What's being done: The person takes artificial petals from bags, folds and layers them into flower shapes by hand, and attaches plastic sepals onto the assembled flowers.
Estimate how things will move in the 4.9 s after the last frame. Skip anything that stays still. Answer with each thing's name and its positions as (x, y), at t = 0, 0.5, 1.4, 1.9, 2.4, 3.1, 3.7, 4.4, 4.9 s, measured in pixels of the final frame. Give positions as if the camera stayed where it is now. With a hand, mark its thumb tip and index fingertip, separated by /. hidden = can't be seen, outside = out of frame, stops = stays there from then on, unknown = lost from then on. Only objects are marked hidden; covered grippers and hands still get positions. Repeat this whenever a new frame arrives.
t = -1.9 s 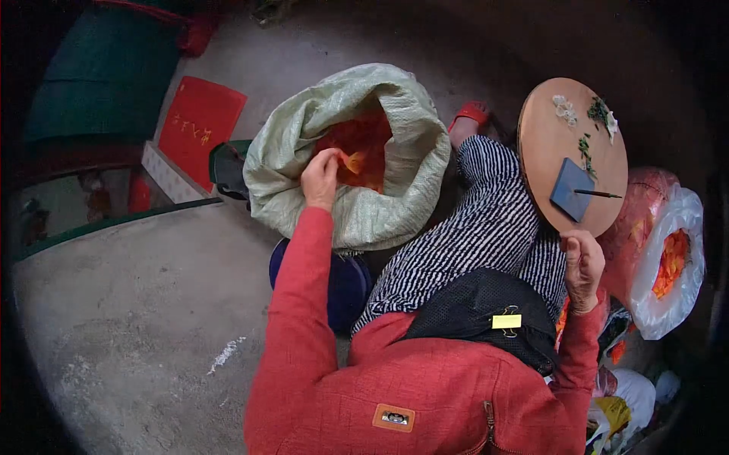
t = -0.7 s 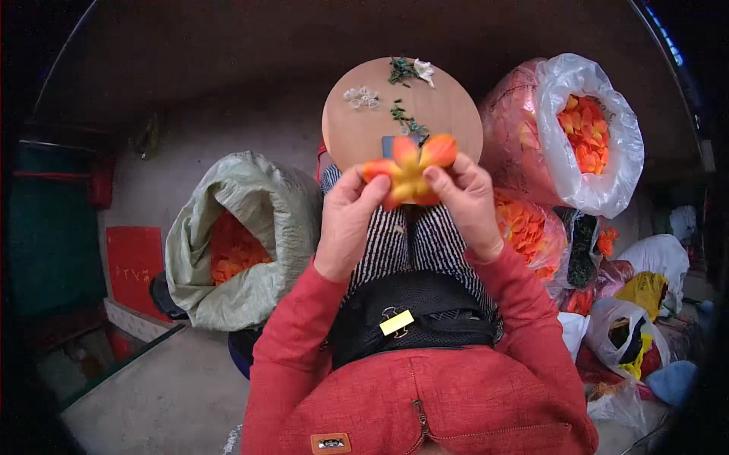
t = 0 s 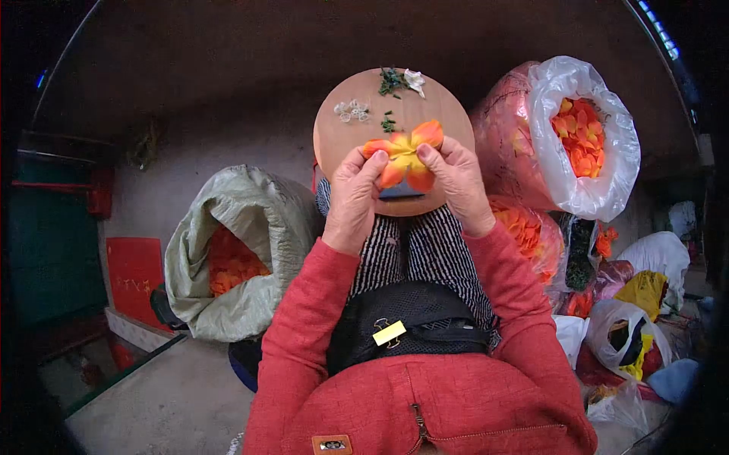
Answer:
small clear plastic ring: hidden hidden (372, 118) (431, 100) (414, 217) (427, 155) (413, 150) (414, 150) hidden
left hand: (382, 152)/(389, 143) (387, 166)/(383, 149) (333, 109)/(332, 95) (356, 146)/(360, 128) (400, 222)/(407, 218) (382, 206)/(400, 208) (370, 198)/(388, 196) (371, 184)/(382, 176) (402, 155)/(403, 153)
right hand: (426, 145)/(415, 139) (417, 156)/(415, 132) (373, 110)/(375, 106) (434, 96)/(423, 101) (423, 211)/(414, 216) (431, 166)/(433, 153) (420, 158)/(422, 147) (420, 158)/(421, 145) (422, 159)/(422, 151)

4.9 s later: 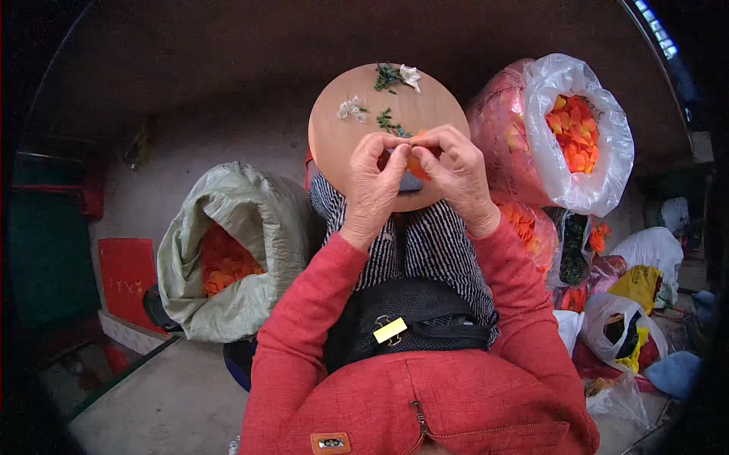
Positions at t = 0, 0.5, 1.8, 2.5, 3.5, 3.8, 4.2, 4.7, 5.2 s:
orange-yellow three-lobed petal piece: hidden hidden (436, 219) (418, 225) (398, 220) (412, 166) (410, 150) stops
left hand: (401, 149)/(402, 147) (369, 200)/(373, 197) (422, 208)/(430, 210) (390, 221)/(388, 202) (392, 220)/(398, 210) (396, 167)/(404, 170) (398, 138)/(405, 149) (382, 148)/(390, 151) (388, 160)/(387, 156)
right hand: (420, 153)/(420, 145) (558, 126)/(554, 120) (447, 235)/(424, 230) (438, 217)/(428, 206) (431, 212)/(408, 214) (453, 163)/(435, 161) (450, 145)/(433, 151) (436, 150)/(427, 155) (406, 116)/(392, 115)

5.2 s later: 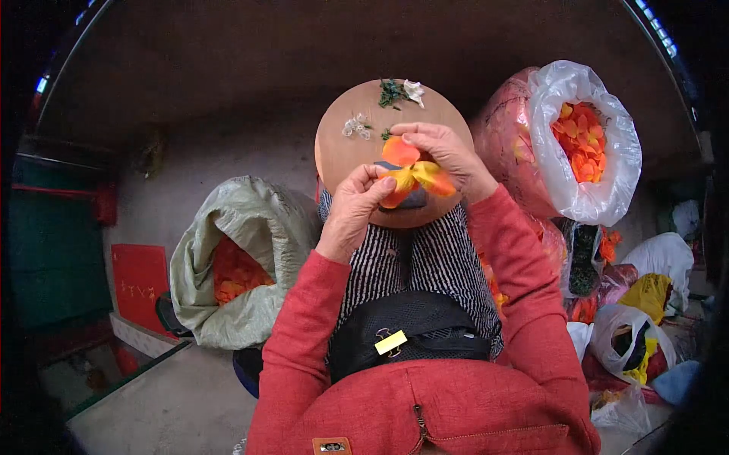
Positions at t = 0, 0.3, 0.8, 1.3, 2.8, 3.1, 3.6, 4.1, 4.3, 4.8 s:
orange-yellow three-lobed petal piece: hidden hidden hidden hidden (434, 250) (421, 259) (411, 260) (401, 233) (413, 159) (408, 167)
left hand: (388, 178)/(388, 173) (370, 179)/(372, 170) (354, 231)/(358, 222) (356, 229)/(359, 223) (410, 242)/(420, 243) (407, 241)/(415, 238) (393, 237)/(399, 236) (392, 243)/(397, 217) (390, 166)/(394, 148) (383, 154)/(386, 143)
right hand: (406, 134)/(393, 133) (437, 142)/(429, 124) (527, 233)/(523, 218) (508, 257)/(514, 250) (436, 256)/(415, 251) (421, 270)/(407, 258) (431, 259)/(417, 253) (443, 221)/(437, 212) (453, 154)/(444, 150) (447, 162)/(438, 156)

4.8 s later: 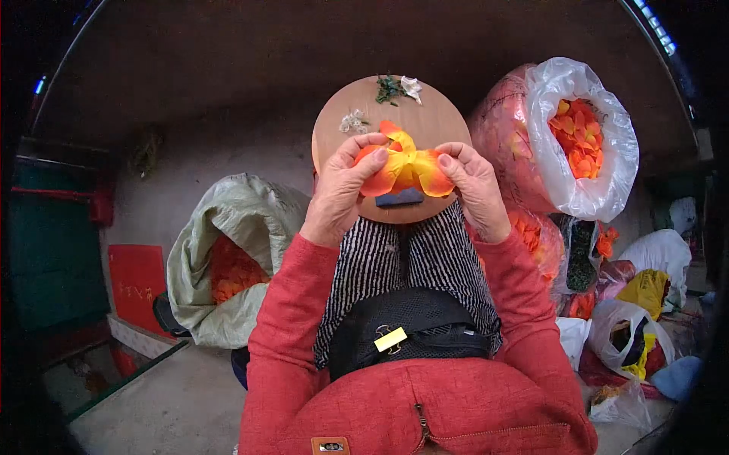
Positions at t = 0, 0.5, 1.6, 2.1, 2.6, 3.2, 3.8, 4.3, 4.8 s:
orange-yellow three-lobed petal piece: hidden hidden hidden hidden (520, 232) (425, 252) (398, 248) (403, 220) (412, 163)
left hand: (382, 149)/(384, 139) (384, 152)/(385, 141) (364, 214)/(368, 209) (362, 214)/(366, 209) (376, 219)/(379, 210) (419, 263)/(420, 234) (400, 246)/(407, 225) (390, 233)/(393, 210) (389, 176)/(390, 167)
right hand: (446, 158)/(437, 151) (430, 184)/(425, 176) (499, 246)/(509, 238) (520, 255)/(519, 253) (538, 237)/(532, 237) (438, 236)/(425, 240) (424, 226)/(410, 216) (434, 218)/(427, 208) (441, 140)/(435, 126)

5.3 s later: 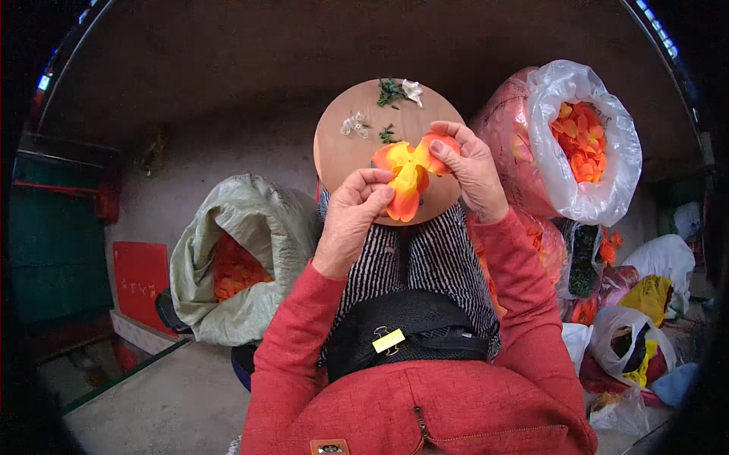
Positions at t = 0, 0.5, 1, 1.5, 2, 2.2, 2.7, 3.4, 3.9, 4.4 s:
green star-shaped plastic sepal: hidden hidden hidden hidden (385, 78) (396, 72) (412, 158) (404, 165) (407, 159) (406, 168)
left hand: (389, 186)/(389, 176) (363, 194)/(360, 181) (358, 176)/(363, 174) (357, 200)/(360, 196) (356, 201)/(360, 195) (355, 200)/(358, 195) (357, 200)/(359, 196) (343, 185)/(344, 180) (400, 166)/(398, 160) (377, 205)/(375, 200)
right hand: (435, 145)/(433, 127) (453, 146)/(451, 132) (420, 192)/(423, 148) (404, 86)/(402, 70) (394, 82)/(395, 77) (403, 76)/(401, 75) (428, 156)/(421, 141) (431, 165)/(427, 151) (417, 170)/(420, 161) (445, 169)/(440, 161)

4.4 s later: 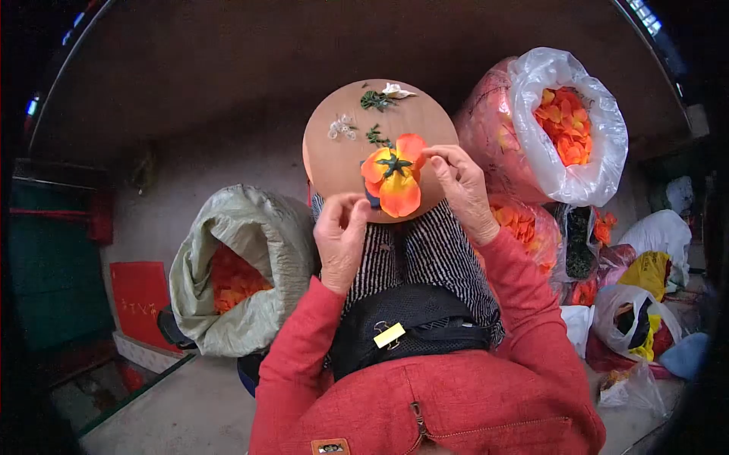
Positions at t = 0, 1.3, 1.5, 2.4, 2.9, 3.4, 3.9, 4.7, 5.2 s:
orange-yellow three-lobed petal piece: (395, 174) (393, 169) (394, 168) (390, 174) (377, 180) (377, 181) (456, 136) hidden hidden
left hand: (369, 204)/(366, 199) (371, 200)/(368, 202) (367, 200)/(363, 202) (384, 180)/(376, 164) (365, 206)/(355, 189) (366, 207)/(359, 193) (367, 205)/(364, 193) (367, 203)/(365, 194) (296, 276)/(293, 269)
right hand: (432, 163)/(427, 156) (416, 171)/(411, 172) (418, 175)/(412, 174) (406, 160)/(398, 154) (395, 177)/(389, 152) (391, 175)/(388, 154) (491, 150)/(464, 133) (615, 244)/(605, 235) (476, 223)/(468, 215)

